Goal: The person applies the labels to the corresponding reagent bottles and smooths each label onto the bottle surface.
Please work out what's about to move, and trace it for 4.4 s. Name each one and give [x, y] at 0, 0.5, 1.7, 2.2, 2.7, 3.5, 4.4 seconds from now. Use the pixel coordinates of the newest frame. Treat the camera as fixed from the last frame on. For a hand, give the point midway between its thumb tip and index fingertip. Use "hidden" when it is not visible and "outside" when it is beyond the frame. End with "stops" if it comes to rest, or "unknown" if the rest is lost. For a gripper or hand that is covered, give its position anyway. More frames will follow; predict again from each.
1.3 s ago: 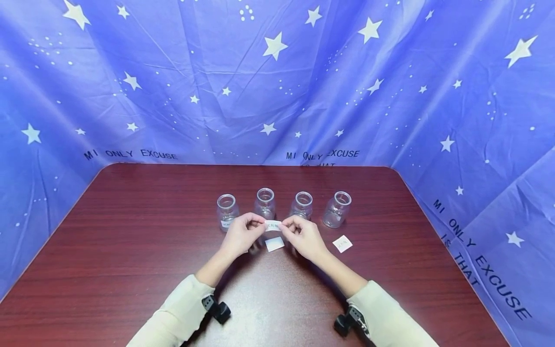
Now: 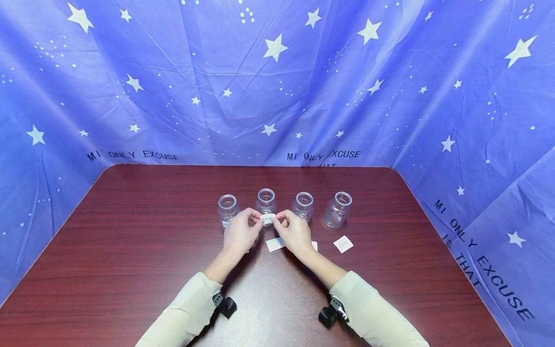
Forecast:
left hand: [265, 220] [264, 219] [260, 215] stops

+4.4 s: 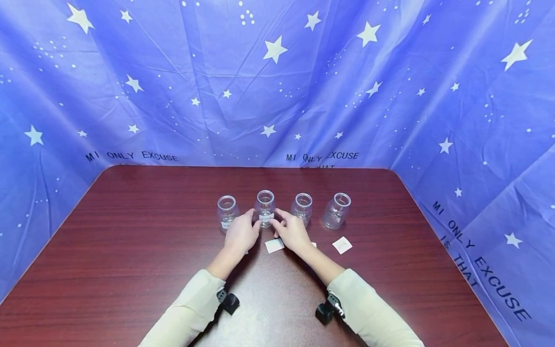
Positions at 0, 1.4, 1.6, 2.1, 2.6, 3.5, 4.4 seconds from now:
left hand: [260, 215] [294, 239] [300, 242] [303, 245] stops
right hand: [276, 215] [302, 236] [307, 239] [315, 248] [319, 251] [319, 250] [316, 246]

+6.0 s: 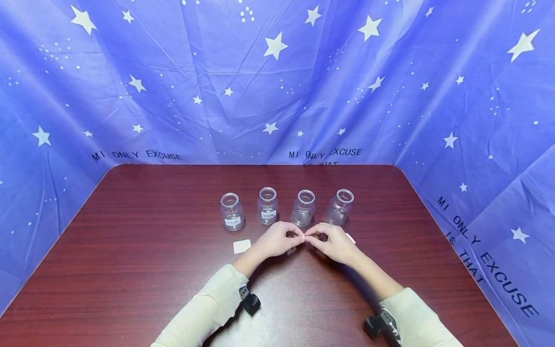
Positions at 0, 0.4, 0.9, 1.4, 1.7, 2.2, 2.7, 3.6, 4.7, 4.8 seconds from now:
white printed label: [304, 237] [307, 234] [311, 229] [320, 220] [320, 219] [320, 219] [318, 220] [313, 223] [306, 219] [306, 218]
left hand: [308, 242] [308, 240] [307, 240] [305, 240] [306, 242] [306, 248] [305, 248] [312, 229] [305, 221] [304, 221]
right hand: [310, 239] [317, 235] [324, 230] [335, 221] [335, 220] [336, 221] [334, 222] [325, 224] [311, 229] [311, 228]

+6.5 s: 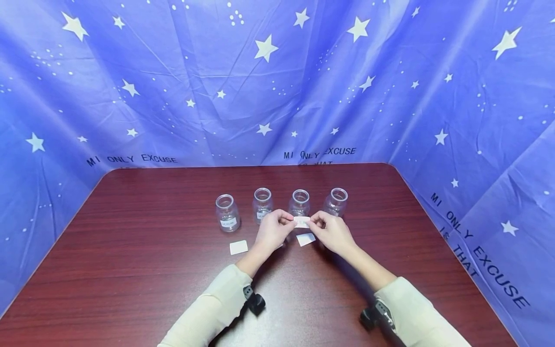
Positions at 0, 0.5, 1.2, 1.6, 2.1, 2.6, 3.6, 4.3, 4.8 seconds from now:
left hand: [298, 223] [297, 221] [297, 218] [297, 218] [296, 219] [295, 216] stops
right hand: [313, 225] [313, 222] [312, 220] [312, 219] [313, 219] [312, 213] stops

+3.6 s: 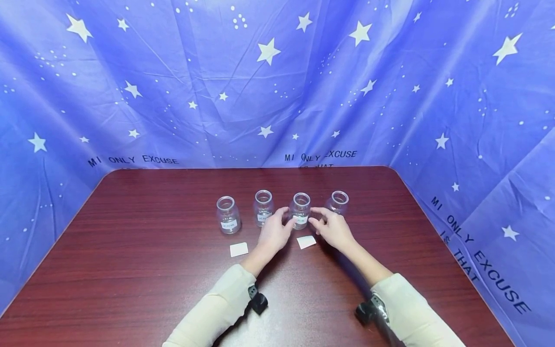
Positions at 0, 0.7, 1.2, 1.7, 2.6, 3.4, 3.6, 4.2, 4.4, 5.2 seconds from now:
left hand: [295, 214] [295, 215] [295, 214] [295, 213] [292, 215] [310, 230] [317, 232] [330, 239] [334, 242] [340, 248]
right hand: [314, 215] [313, 215] [312, 215] [312, 214] [313, 213] [320, 218] [323, 221] [339, 235] [348, 237] [351, 243]

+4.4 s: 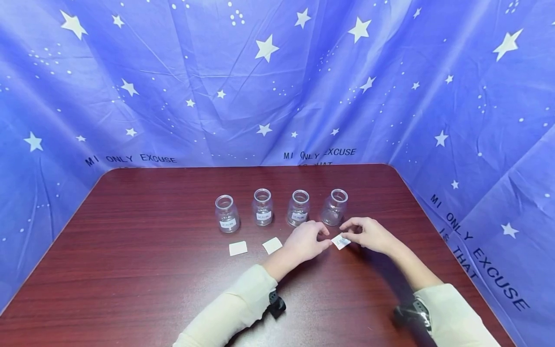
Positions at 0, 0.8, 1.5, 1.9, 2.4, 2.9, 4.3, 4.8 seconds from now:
white label on backing paper: [341, 241] [341, 241] [339, 240] [338, 240] [336, 235] [333, 230] [328, 228] [328, 229]
right hand: [347, 236] [351, 241] [346, 241] [345, 241] [344, 238] [341, 234] [335, 229] [334, 230]

